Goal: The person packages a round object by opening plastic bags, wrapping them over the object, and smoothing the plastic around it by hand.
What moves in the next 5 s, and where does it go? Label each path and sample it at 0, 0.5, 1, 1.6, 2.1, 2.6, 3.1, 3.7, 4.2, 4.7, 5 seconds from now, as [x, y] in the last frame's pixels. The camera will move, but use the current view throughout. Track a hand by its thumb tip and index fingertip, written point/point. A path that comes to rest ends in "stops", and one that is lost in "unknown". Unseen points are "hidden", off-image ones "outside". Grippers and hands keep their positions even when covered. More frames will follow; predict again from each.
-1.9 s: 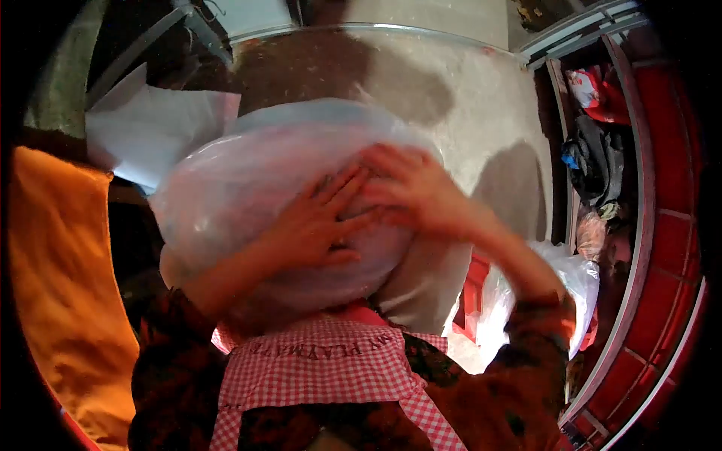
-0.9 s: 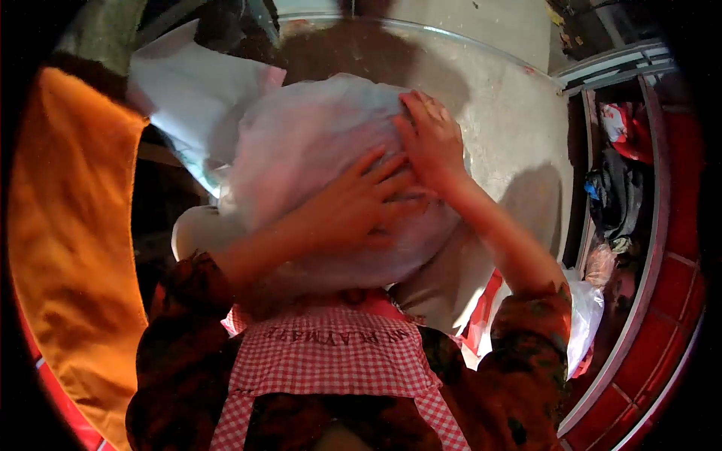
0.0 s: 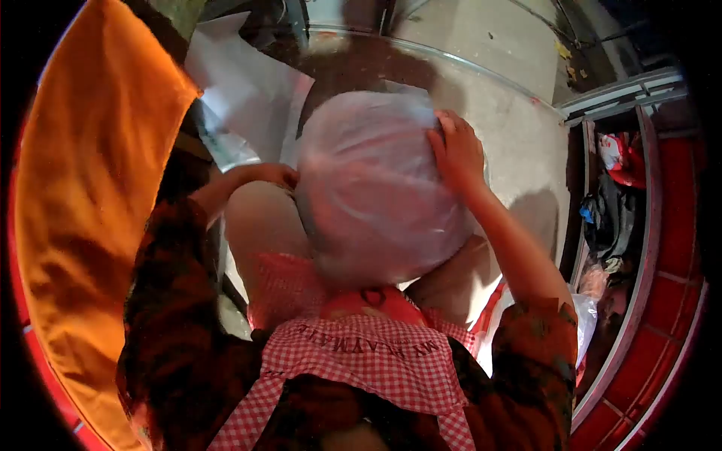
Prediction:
round red and blue bundle wrapped in plastic: [381, 186] [367, 167] [378, 185] [390, 204] [404, 220] [402, 206] [404, 207] [411, 212] [397, 185] [385, 195] [384, 192]
left hand: [294, 199]/[297, 198] [286, 143]/[302, 133] [329, 145]/[331, 144] [367, 181]/[383, 136] unknown
right hand: [432, 133]/[441, 113] [428, 137]/[435, 113] [428, 135]/[435, 111] [434, 136]/[442, 116] [308, 277]/[304, 261] [307, 265]/[308, 256] [431, 275]/[460, 232] [500, 182]/[493, 176] [476, 128]/[470, 136] [427, 161]/[433, 152] [425, 162]/[432, 149]

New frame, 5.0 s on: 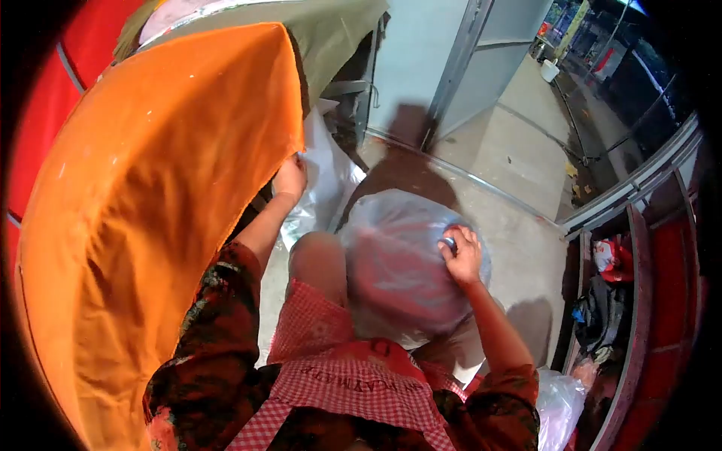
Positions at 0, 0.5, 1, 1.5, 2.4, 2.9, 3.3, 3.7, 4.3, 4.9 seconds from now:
large clear plastic bag: [318, 186] [309, 196] [273, 233] [274, 285] [319, 295] [324, 296] [343, 328] [373, 328] [360, 320] [362, 303]
left hand: [307, 159]/[297, 163] [289, 194]/[289, 190] [259, 349]/[255, 351] [315, 340]/[321, 330] [314, 302]/[311, 299] [356, 356]/[362, 345] [329, 290]/[342, 261] [315, 234]/[310, 232] [347, 276]/[338, 274] [359, 246]/[349, 262]
right hand: [443, 245]/[449, 236] [444, 246]/[450, 239] [445, 245]/[449, 238] [394, 263]/[388, 269] [361, 295]/[357, 291] [390, 339]/[387, 328] [425, 354]/[423, 355] [471, 338]/[473, 345] [409, 334]/[421, 302] [404, 280]/[393, 282]

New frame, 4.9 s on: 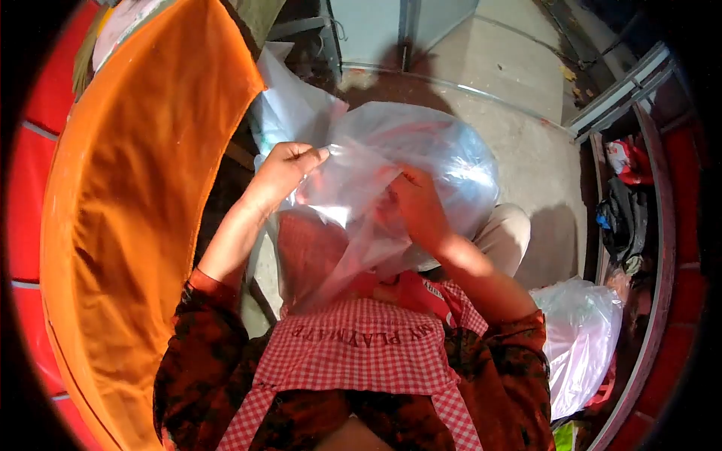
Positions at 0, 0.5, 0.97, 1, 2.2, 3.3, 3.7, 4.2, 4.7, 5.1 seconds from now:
large clear plastic bag: [344, 214] [343, 213] [344, 198] [344, 197] [310, 122] [392, 124] outside [396, 79] [400, 34] [424, 109]
left hand: [326, 152]/[319, 172] [353, 213]/[339, 212] [269, 171]/[278, 165] [251, 162]/[264, 156] [205, 23]/[203, 20] [251, 36]/[251, 25] [234, 55]/[234, 44] [244, 36]/[242, 35] [236, 130]/[235, 120] [285, 179]/[288, 163]
right hand: [385, 179]/[375, 184] [384, 172]/[393, 185] [412, 163]/[420, 173] [421, 158]/[427, 166] outside [541, 39]/[542, 38] [519, 85]/[523, 84] [535, 37]/[531, 39] [540, 153]/[534, 150] [528, 199]/[523, 184]

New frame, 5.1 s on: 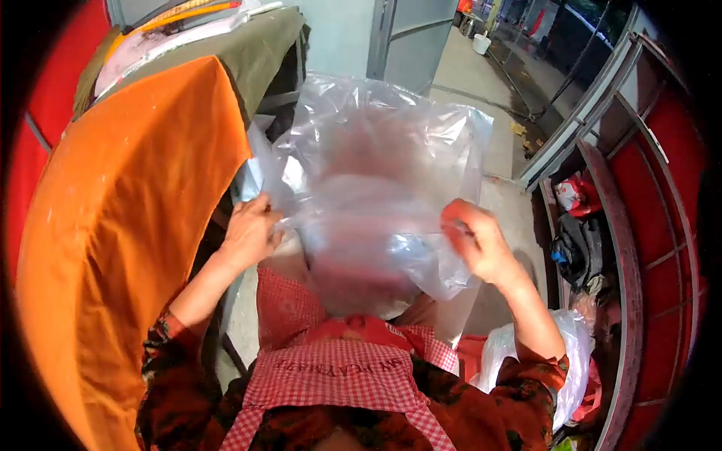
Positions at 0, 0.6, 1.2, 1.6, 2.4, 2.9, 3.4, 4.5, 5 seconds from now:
large clear plastic bag: [378, 180] [367, 230] [347, 258] [342, 286] [334, 314] [355, 301] [381, 240] [373, 289] [380, 235]
left hand: [271, 234]/[275, 221] [232, 234]/[238, 218] [215, 273]/[223, 253] [248, 312]/[255, 266] [285, 295]/[299, 283] [293, 275]/[298, 282] [311, 187]/[318, 176] [299, 240]/[305, 235] [320, 180]/[325, 160]
right hand: [455, 235]/[448, 225] [486, 250]/[479, 235] [455, 316]/[450, 301] [442, 337]/[440, 317] [400, 341]/[404, 339] [454, 292]/[455, 298] [458, 214]/[457, 208] [436, 298]/[433, 293] [445, 222]/[443, 218]

